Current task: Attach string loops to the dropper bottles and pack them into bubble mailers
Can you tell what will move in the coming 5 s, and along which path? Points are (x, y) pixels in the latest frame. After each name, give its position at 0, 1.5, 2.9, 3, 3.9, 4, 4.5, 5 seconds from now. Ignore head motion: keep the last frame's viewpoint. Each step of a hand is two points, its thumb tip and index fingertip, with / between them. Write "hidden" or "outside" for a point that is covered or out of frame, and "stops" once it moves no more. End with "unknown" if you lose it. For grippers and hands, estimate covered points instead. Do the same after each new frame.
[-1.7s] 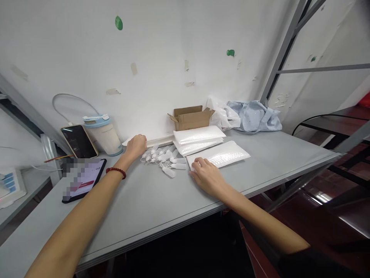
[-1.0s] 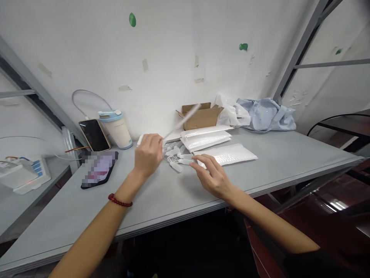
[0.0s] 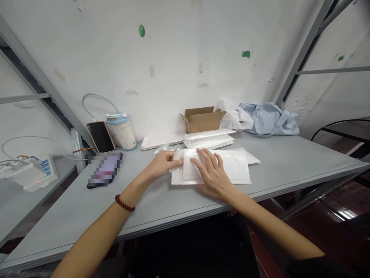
white bubble mailer: (212, 167) (223, 173) (229, 173) (229, 174) (227, 174) (226, 174) (230, 176) (233, 177)
small white dropper bottle with string loop: hidden hidden (174, 165) (175, 165) (179, 158) (181, 160) (185, 162) hidden
left hand: (185, 163)/(183, 165) (166, 149)/(166, 149) (174, 171)/(174, 167) (174, 166)/(173, 164) (177, 156)/(176, 158) (180, 160)/(179, 162) (184, 160)/(185, 162) (192, 165)/(194, 167)
right hand: (198, 178)/(192, 160) (202, 173)/(199, 162) (206, 167)/(205, 156) (205, 167)/(205, 157) (204, 169)/(203, 158) (202, 170)/(201, 160) (199, 171)/(199, 162) (198, 173)/(198, 164)

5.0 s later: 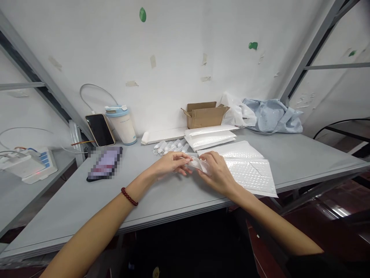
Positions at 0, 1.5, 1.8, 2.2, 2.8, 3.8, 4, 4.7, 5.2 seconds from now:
white bubble mailer: (234, 174) (226, 169) (226, 169) (226, 168) (223, 169) (222, 163) (223, 163) (228, 162) (226, 161)
small white dropper bottle with string loop: hidden (187, 165) (182, 157) (184, 153) hidden hidden hidden hidden hidden
left hand: (193, 160)/(195, 163) (188, 173)/(191, 168) (183, 161)/(186, 155) (185, 152)/(184, 150) (192, 162)/(194, 163) (195, 161)/(195, 169) (191, 153)/(192, 152) (199, 171)/(200, 150) (194, 169)/(204, 161)
right hand: (199, 168)/(199, 160) (206, 165)/(206, 153) (207, 166)/(206, 153) (207, 165)/(206, 153) (202, 168)/(201, 156) (208, 165)/(195, 156) (207, 164)/(195, 156) (207, 164)/(200, 164) (203, 167)/(197, 166)

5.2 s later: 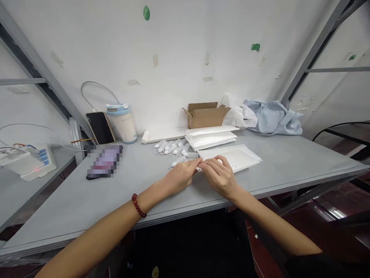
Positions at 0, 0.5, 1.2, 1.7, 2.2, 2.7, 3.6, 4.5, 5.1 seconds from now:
white bubble mailer: (228, 161) (227, 158) (229, 149) (230, 151) (230, 153) (230, 153) (231, 152) (226, 153) (231, 153)
left hand: (195, 169)/(205, 161) (196, 165)/(199, 165) (210, 146)/(208, 156) (210, 156)/(204, 156) (209, 151)/(206, 160) (208, 157)/(207, 161) (205, 157)/(203, 164) (203, 153)/(194, 164) (209, 150)/(205, 162)
right hand: (204, 166)/(198, 166) (206, 165)/(205, 162) (206, 156)/(214, 146) (215, 157)/(213, 150) (218, 155)/(212, 151) (219, 158)/(209, 153) (213, 158)/(208, 160) (219, 159)/(210, 159) (214, 163)/(207, 164)

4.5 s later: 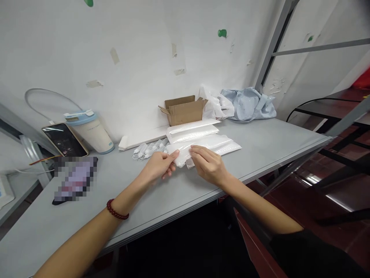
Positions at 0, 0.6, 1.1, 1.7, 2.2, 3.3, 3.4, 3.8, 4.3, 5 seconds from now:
white bubble mailer: (203, 149) (207, 149) (212, 146) (207, 144) (205, 145) (209, 144) (209, 144) (209, 144) (209, 144) hidden
white bubble mailer: (143, 137) (143, 137) (143, 137) (143, 137) (146, 135) (165, 134) (167, 134) (180, 149) (181, 147) (194, 146)
left hand: (181, 152)/(173, 165) (185, 149)/(183, 162) (191, 153)/(191, 163) (143, 141)/(144, 141) (143, 137)/(144, 138) (140, 141)/(139, 137) (137, 141)/(136, 137) (151, 154)/(153, 150) (154, 147)/(152, 154) (156, 173)/(154, 173)
right hand: (197, 156)/(188, 158) (192, 162)/(185, 164) (195, 156)/(192, 159) (199, 155)/(194, 162) (202, 156)/(195, 155) (173, 136)/(170, 138) (175, 138)/(171, 139) (163, 164)/(157, 139) (163, 158)/(156, 141) (171, 144)/(168, 135)

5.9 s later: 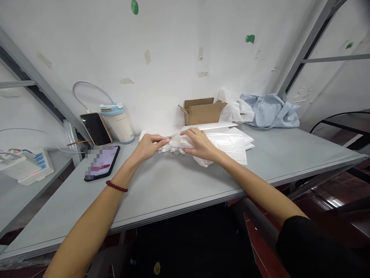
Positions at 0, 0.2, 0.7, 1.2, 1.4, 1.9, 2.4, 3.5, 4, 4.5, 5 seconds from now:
white bubble mailer: (212, 146) (211, 146) (212, 146) (213, 145) (212, 145) (212, 149) (213, 148) (205, 145) (205, 131) (206, 137) (205, 141)
small white dropper bottle with string loop: hidden hidden (159, 144) (158, 143) (153, 134) (173, 143) hidden hidden hidden hidden hidden
small white dropper bottle with string loop: hidden hidden hidden hidden hidden hidden hidden hidden (183, 152) (164, 133) (172, 137)
left hand: (172, 141)/(172, 143) (172, 141)/(173, 139) (160, 141)/(162, 142) (156, 147)/(150, 151) (153, 135)/(150, 140) (173, 144)/(171, 146) (174, 144)/(172, 146) (170, 140)/(167, 148) (181, 152)/(183, 148) (164, 135)/(165, 135) (171, 139)/(171, 135)
right hand: (185, 148)/(180, 137) (184, 148)/(180, 137) (186, 143)/(183, 132) (186, 141)/(185, 130) (186, 142)/(185, 131) (183, 148)/(181, 136) (184, 150)/(181, 138) (188, 147)/(183, 132) (194, 131)/(197, 117) (193, 139)/(192, 125) (189, 145)/(186, 130)

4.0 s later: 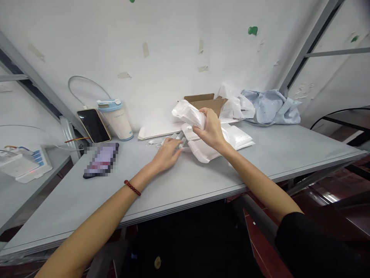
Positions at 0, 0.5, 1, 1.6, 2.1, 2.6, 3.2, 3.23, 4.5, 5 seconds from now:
white bubble mailer: (205, 127) (206, 133) (206, 137) (203, 135) (202, 138) (202, 138) (197, 121) (196, 122) (197, 135) (199, 133)
small white dropper bottle with string loop: (183, 149) (164, 129) (172, 133) hidden hidden hidden hidden hidden hidden hidden
left hand: (180, 149)/(183, 145) (164, 131)/(164, 132) (170, 135)/(170, 131) (169, 129)/(169, 130) (175, 140)/(175, 139) (176, 136)/(174, 139) (175, 137)/(173, 136) (176, 137)/(173, 137) (187, 144)/(182, 151) (186, 145)/(181, 148)
right hand: (194, 127)/(197, 113) (193, 136)/(192, 122) (189, 141)/(186, 127) (188, 138)/(185, 124) (186, 142)/(182, 128) (185, 143)/(179, 127) (201, 129)/(182, 117) (199, 130)/(181, 118) (180, 141)/(178, 144) (182, 139)/(177, 141)

